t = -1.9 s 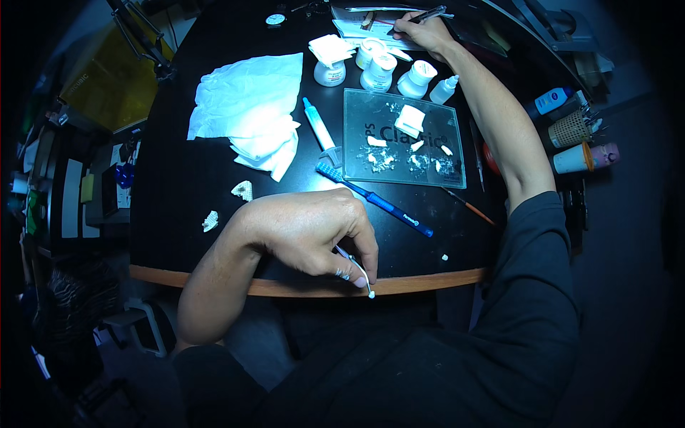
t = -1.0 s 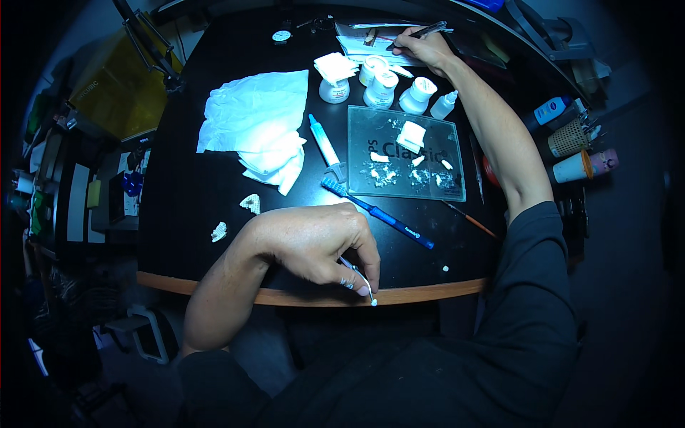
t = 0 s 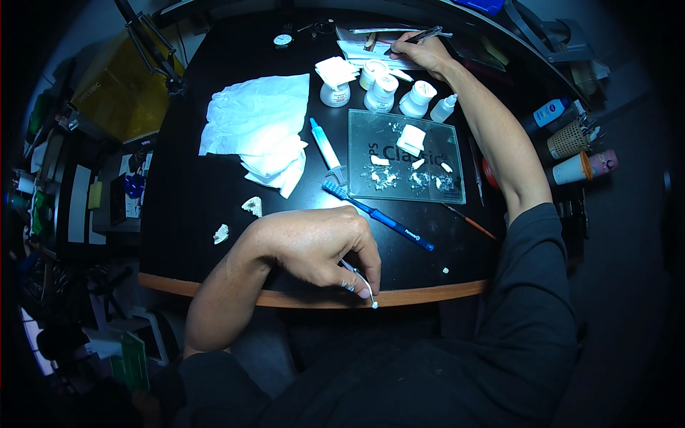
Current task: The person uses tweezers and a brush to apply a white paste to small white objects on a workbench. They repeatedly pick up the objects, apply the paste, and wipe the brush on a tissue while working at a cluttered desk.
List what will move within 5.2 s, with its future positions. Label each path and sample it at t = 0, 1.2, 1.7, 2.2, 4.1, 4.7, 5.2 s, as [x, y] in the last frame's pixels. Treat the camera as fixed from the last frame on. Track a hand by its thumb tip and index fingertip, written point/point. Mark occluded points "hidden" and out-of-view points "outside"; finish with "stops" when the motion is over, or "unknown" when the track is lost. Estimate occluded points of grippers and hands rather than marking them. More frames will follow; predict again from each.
metal tweezers with small white crown: hidden [355, 270] [355, 269] [356, 268] [394, 270] [393, 271] [403, 233]
dark pen: [418, 37] [419, 36] [423, 36] [424, 36] [475, 48] [441, 51] hidden
right hand: [392, 46]/[392, 49] [392, 46]/[393, 51] [394, 45]/[398, 50] [398, 43]/[399, 47] [447, 54]/[444, 54] [455, 74]/[448, 63] [494, 83]/[497, 83]

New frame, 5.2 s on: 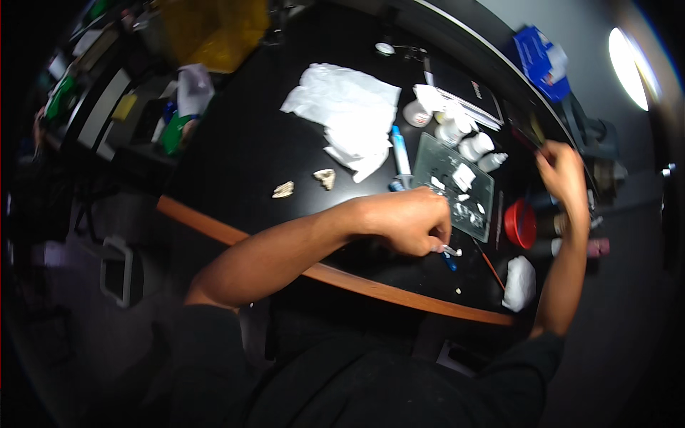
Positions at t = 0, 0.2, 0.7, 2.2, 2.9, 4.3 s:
metal tweezers with small white crown: [445, 248] [485, 217] [505, 242] [500, 280] [498, 283] [489, 267]
dental arch model: hidden hidden hidden [199, 126] [198, 126] [226, 95]
left hand: [438, 246]/[440, 243] [476, 221]/[475, 219] [499, 253]/[494, 226] [188, 145]/[193, 141] [182, 153]/[195, 140] [218, 102]/[234, 83]
right hand: [541, 160]/[543, 161] [513, 269]/[507, 266] [498, 259]/[495, 238] [509, 278]/[500, 266] [508, 278]/[498, 266] [503, 257]/[493, 254]

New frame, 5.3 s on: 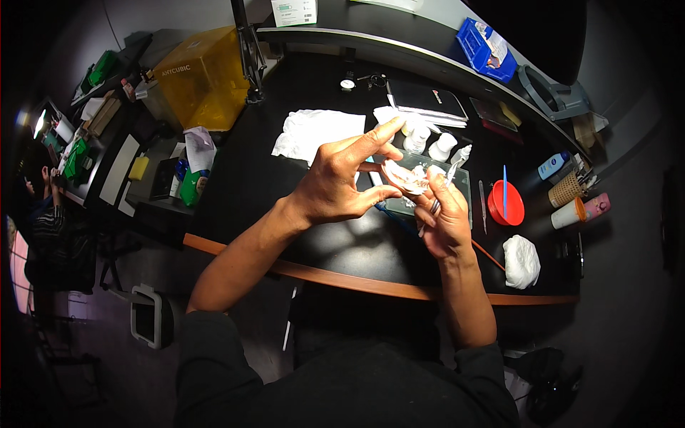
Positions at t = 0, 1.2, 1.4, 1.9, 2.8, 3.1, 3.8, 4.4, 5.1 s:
metal tweezers with small white crown: [449, 178] [470, 178] [471, 181] [474, 178] [480, 178] [490, 180] [475, 186] [467, 180] [468, 178]
dental arch model: [405, 178] [430, 187] [430, 188] [429, 183] [437, 179] [440, 180] [421, 194] [425, 197] [435, 196]
green plastic bin: [194, 186] [198, 175] [186, 176] [311, 51] [366, 8] [392, 27] stops
left hand: [400, 195]/[407, 120] [204, 179]/[180, 173] [185, 192]/[159, 164] [282, 60]/[264, 22] [364, 15]/outside [382, 62]/[372, 39] [398, 192]/[406, 175] [404, 200]/[407, 182] [418, 209]/[424, 178]
right hand: [432, 168]/[424, 175] [456, 181]/[456, 188] [456, 182]/[458, 192] [457, 178]/[462, 190] [465, 174]/[470, 187] [468, 177]/[474, 189] [440, 194]/[459, 197] [453, 180]/[456, 193] [459, 177]/[443, 187]

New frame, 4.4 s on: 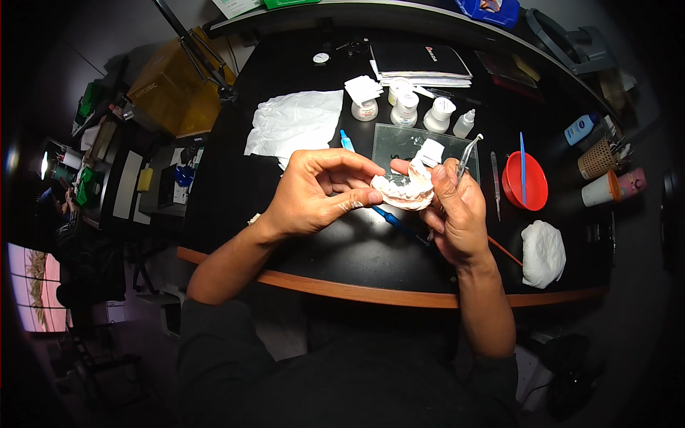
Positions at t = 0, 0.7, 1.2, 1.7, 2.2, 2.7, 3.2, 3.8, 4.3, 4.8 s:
metal tweezers with small white crown: [462, 163] [463, 161] [471, 169] [468, 170] [463, 162] [470, 162] [461, 163] [437, 181] [411, 175] [392, 181]
dental arch model: [405, 190] [416, 190] [406, 205] [400, 209] [396, 201] outside hidden hidden hidden hidden
green plastic bin: [291, 3] [291, 3] [291, 3] [291, 3] [291, 3] [291, 3] [291, 3] outside [299, 0] [299, 0]
left hand: [375, 199]/[380, 174] [391, 211]/[397, 169] [376, 222]/[383, 194] [372, 228]/[375, 204] [364, 216]/[367, 192] outside outside outside [389, 186]/[396, 175] [386, 194]/[397, 189]
right hand: [441, 165]/[449, 181] [450, 160]/[430, 174] [442, 187]/[455, 186] [435, 190]/[449, 190] [439, 176]/[446, 186] [436, 175]/[449, 184] [425, 184]/[444, 190] [402, 192]/[413, 185] [408, 197]/[394, 205] [377, 209]/[374, 208]

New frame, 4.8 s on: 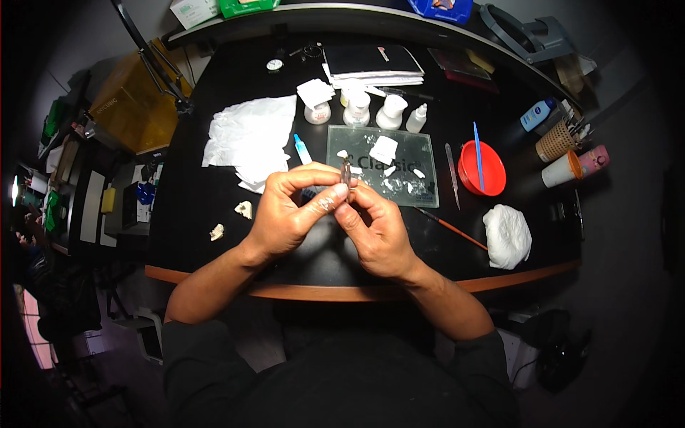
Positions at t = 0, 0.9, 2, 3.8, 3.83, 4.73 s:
metal tweezers with small white crown: [346, 180] [347, 203] [346, 213] [348, 214] [347, 215] [317, 226]
orange-handled brush: [452, 228] [447, 229] [534, 190] [547, 210] [546, 209] [522, 167]
blue plastic spatula: [478, 156] [478, 156] [478, 156] [524, 208] [523, 208] [491, 158]
left hand: [341, 193]/[351, 187] [342, 205]/[343, 212] [340, 212]/[358, 220] [343, 215]/[355, 224] [342, 214]/[354, 224] [327, 190]/[342, 206]
right hand: [333, 208]/[330, 207] [461, 236]/[462, 233] [526, 184]/[522, 182] [527, 208]/[543, 215] [525, 208]/[542, 215] [495, 153]/[513, 162]

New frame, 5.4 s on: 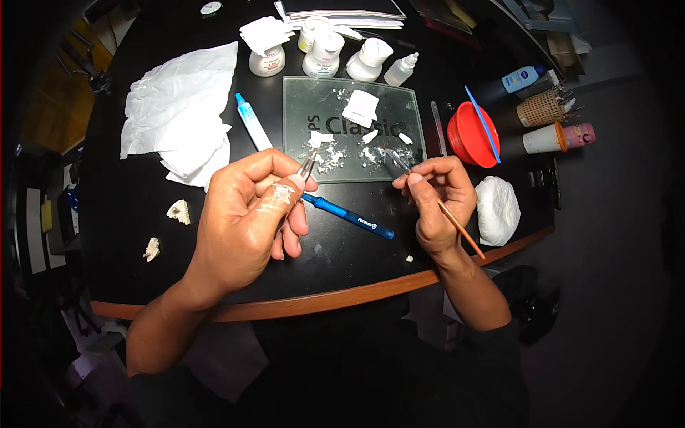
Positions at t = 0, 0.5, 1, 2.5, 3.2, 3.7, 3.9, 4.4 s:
metal tweezers with small white crown: [303, 174] [304, 167] hidden [342, 237] [344, 247] stops
orange-handled brush: [439, 204] [432, 206] [428, 202] [435, 175] [440, 198] stops
right hand: [417, 177]/[409, 166] [405, 181]/[401, 177] [398, 178]/[396, 174] [416, 193]/[408, 187] [413, 211]/[410, 215] [410, 217]/[406, 222] stops

